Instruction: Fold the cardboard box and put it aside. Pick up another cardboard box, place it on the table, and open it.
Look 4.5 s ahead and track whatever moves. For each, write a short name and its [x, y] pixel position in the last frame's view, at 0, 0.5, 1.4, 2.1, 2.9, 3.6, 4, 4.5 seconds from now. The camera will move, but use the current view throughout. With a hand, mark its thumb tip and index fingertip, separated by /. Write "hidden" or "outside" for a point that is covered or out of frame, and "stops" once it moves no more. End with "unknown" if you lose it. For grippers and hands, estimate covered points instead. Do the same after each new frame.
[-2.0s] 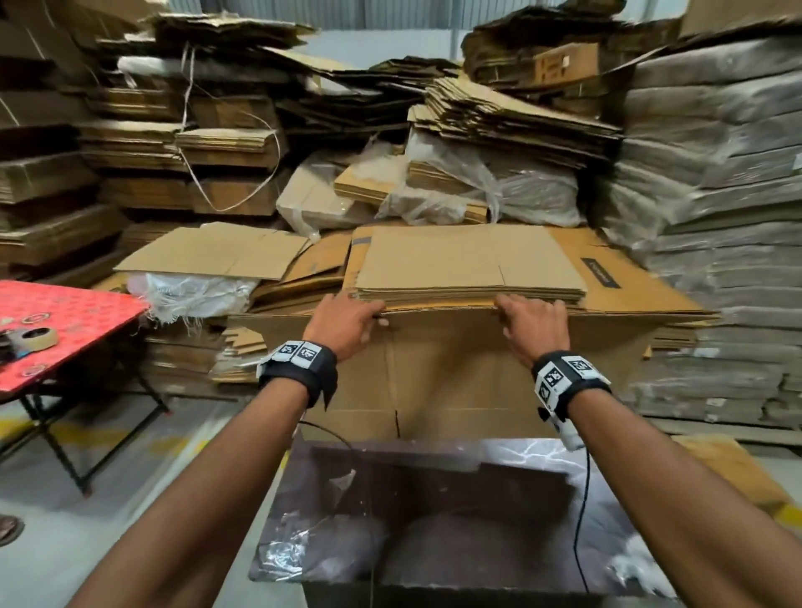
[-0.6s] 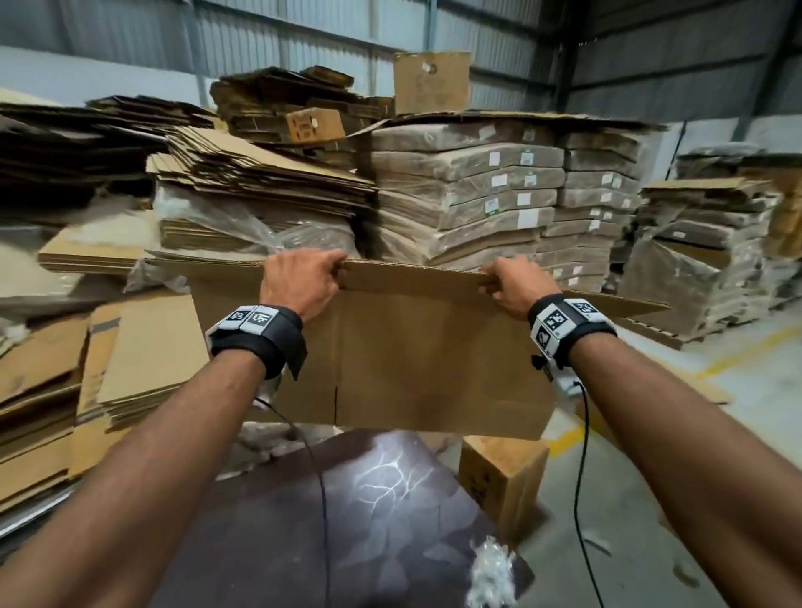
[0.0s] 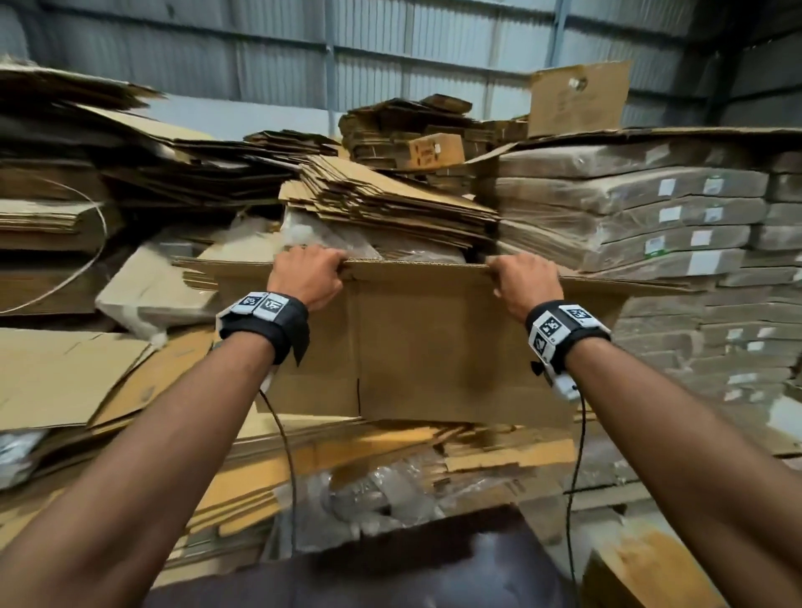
flattened brown cardboard box: [416, 336] [376, 261] [365, 355] [370, 364] [359, 388] stops
left hand: [335, 271]/[341, 261] [299, 253]/[314, 235] [324, 411]/[322, 397] [323, 427]/[325, 409] outside/[478, 597] outside outside outside
right hand: [493, 286]/[490, 272] [434, 252]/[422, 237] [421, 410]/[408, 384] [431, 417]/[408, 390] outside unknown

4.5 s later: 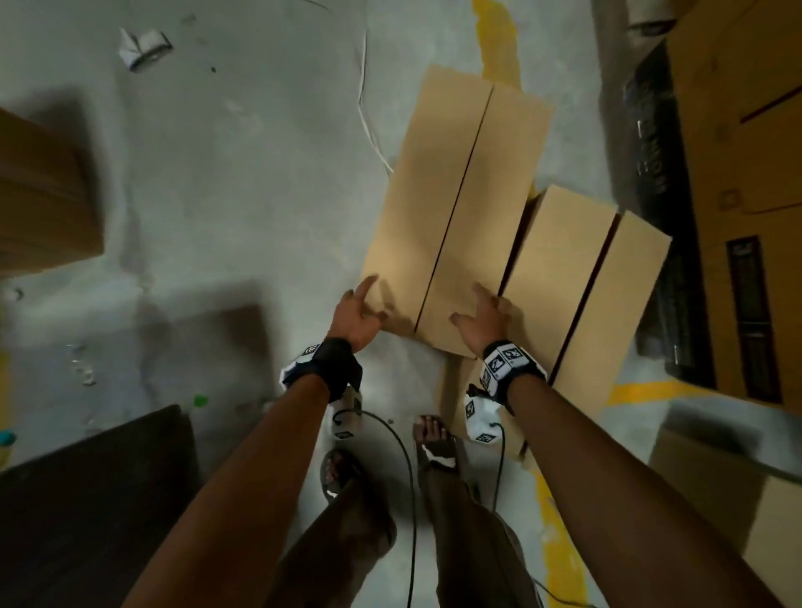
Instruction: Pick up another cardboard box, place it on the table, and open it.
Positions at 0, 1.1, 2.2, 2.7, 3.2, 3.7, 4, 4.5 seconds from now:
plain oblong cardboard box: [456, 211] [369, 269] hidden hidden hidden hidden hidden hidden
left hand: [385, 316]/[378, 280] [331, 299]/[291, 254] unknown
right hand: [449, 314]/[475, 286] [405, 291]/[424, 241] unknown

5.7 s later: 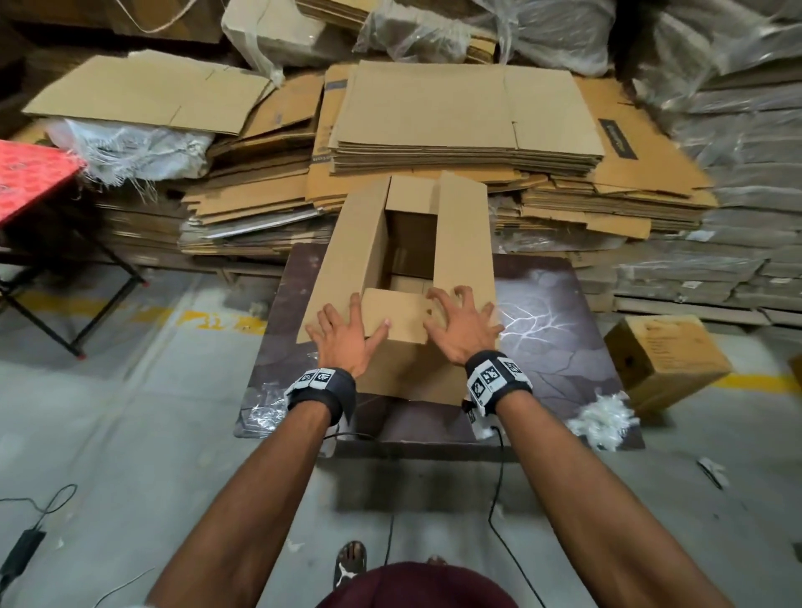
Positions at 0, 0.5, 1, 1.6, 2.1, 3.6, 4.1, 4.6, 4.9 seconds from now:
plain oblong cardboard box: [403, 282] [425, 280] [429, 280] [432, 288] [445, 281] [423, 262] [418, 262] [442, 262] [446, 263]
left hand: [386, 321]/[353, 296] [427, 332]/[422, 302] [434, 340]/[427, 316] [392, 342]/[375, 302] [381, 340]/[369, 308] [343, 292]/[322, 279] [343, 294]/[334, 269] [451, 302]/[442, 284] [454, 303]/[442, 289]
right hand: [423, 321]/[427, 300] [517, 322]/[520, 299] [516, 328]/[494, 303] [454, 370]/[468, 337] [413, 360]/[447, 331] [392, 303]/[403, 296] [391, 292]/[401, 284] [484, 289]/[497, 298] [517, 294]/[525, 275]

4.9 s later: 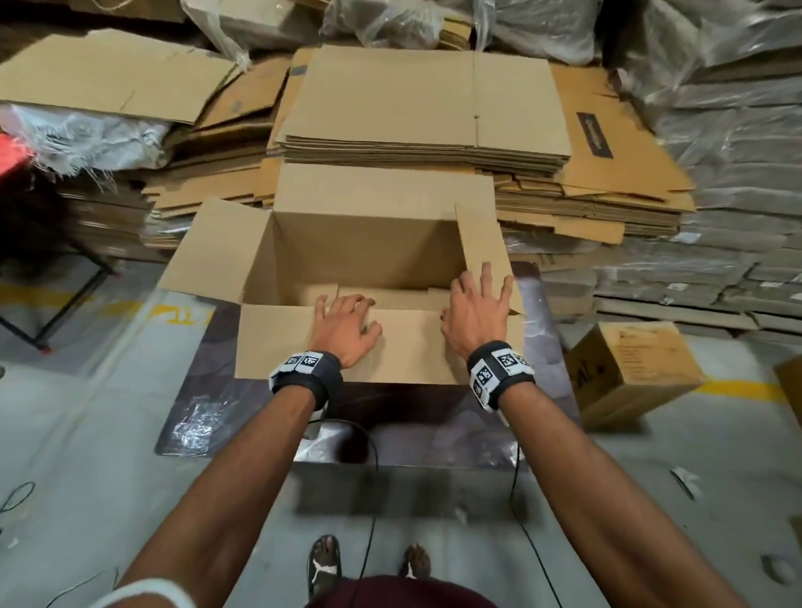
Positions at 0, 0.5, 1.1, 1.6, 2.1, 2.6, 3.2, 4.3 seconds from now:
plain oblong cardboard box: [372, 278] [375, 278] [371, 277] [372, 272] [377, 272] [379, 273] [381, 294] [383, 292]
left hand: [378, 323]/[373, 304] [376, 324]/[371, 306] [376, 323]/[373, 305] [346, 357]/[347, 326] [322, 333]/[310, 304] [303, 328]/[239, 308] [290, 290]/[259, 255] [293, 310]/[218, 268]
right hand: [447, 313]/[459, 292] [452, 306]/[518, 301] [449, 308]/[518, 298] [422, 368]/[412, 331] [412, 320]/[425, 287] [453, 332]/[501, 331] [481, 301]/[511, 271] [455, 332]/[536, 300]

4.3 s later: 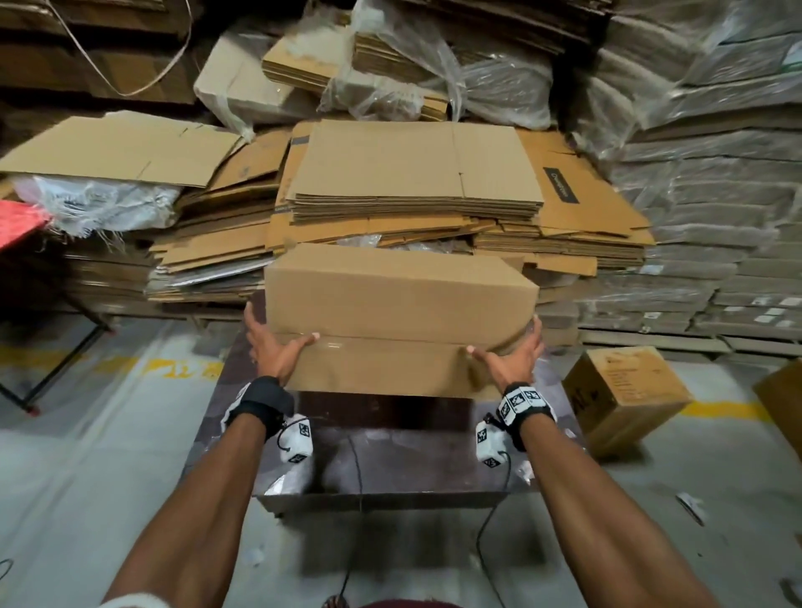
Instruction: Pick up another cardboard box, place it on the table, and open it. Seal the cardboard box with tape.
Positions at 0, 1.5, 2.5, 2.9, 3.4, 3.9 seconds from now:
plain oblong cardboard box: [401, 320] [397, 337] [405, 316] stops
left hand: [320, 339]/[253, 305] [330, 336]/[291, 322] [307, 341]/[302, 325] [305, 346]/[307, 338] [310, 315]/[296, 322] [309, 314]/[294, 321]
right hand: [467, 352]/[534, 320] [404, 336]/[422, 309] [335, 338]/[337, 318] [336, 338]/[337, 318] [335, 337]/[335, 318] [315, 343]/[314, 325]

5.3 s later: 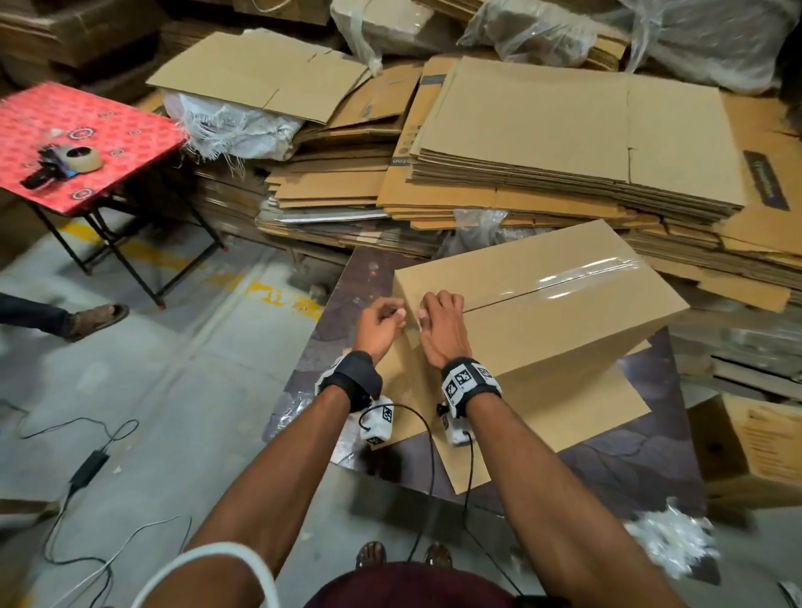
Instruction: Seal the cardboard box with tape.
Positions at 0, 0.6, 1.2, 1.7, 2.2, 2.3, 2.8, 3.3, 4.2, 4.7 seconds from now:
plain oblong cardboard box: [529, 326] [534, 329] [511, 332] [503, 330] [507, 334] [507, 334] [508, 333] [506, 336] [485, 332] [481, 329]
strip of clear tape: [533, 290] [539, 292] [515, 293] [501, 293] [510, 294] [511, 294] [512, 292] [530, 286] [541, 289] [535, 292]
left hand: [402, 319]/[404, 311] [408, 334]/[406, 322] [417, 306]/[392, 299] [411, 296]/[390, 295] [406, 293]/[392, 293] [403, 293]/[391, 294] [402, 287]/[385, 282] [413, 305]/[415, 277] [399, 332]/[406, 284] [439, 334]/[439, 283]
right hand: [428, 321]/[422, 312] [423, 313]/[416, 315] [419, 318]/[421, 311] [420, 330]/[416, 327] [418, 319]/[409, 323] [418, 316]/[406, 319] [423, 296]/[414, 295] [451, 297]/[448, 279] [481, 280]/[502, 271] [456, 300]/[468, 288]

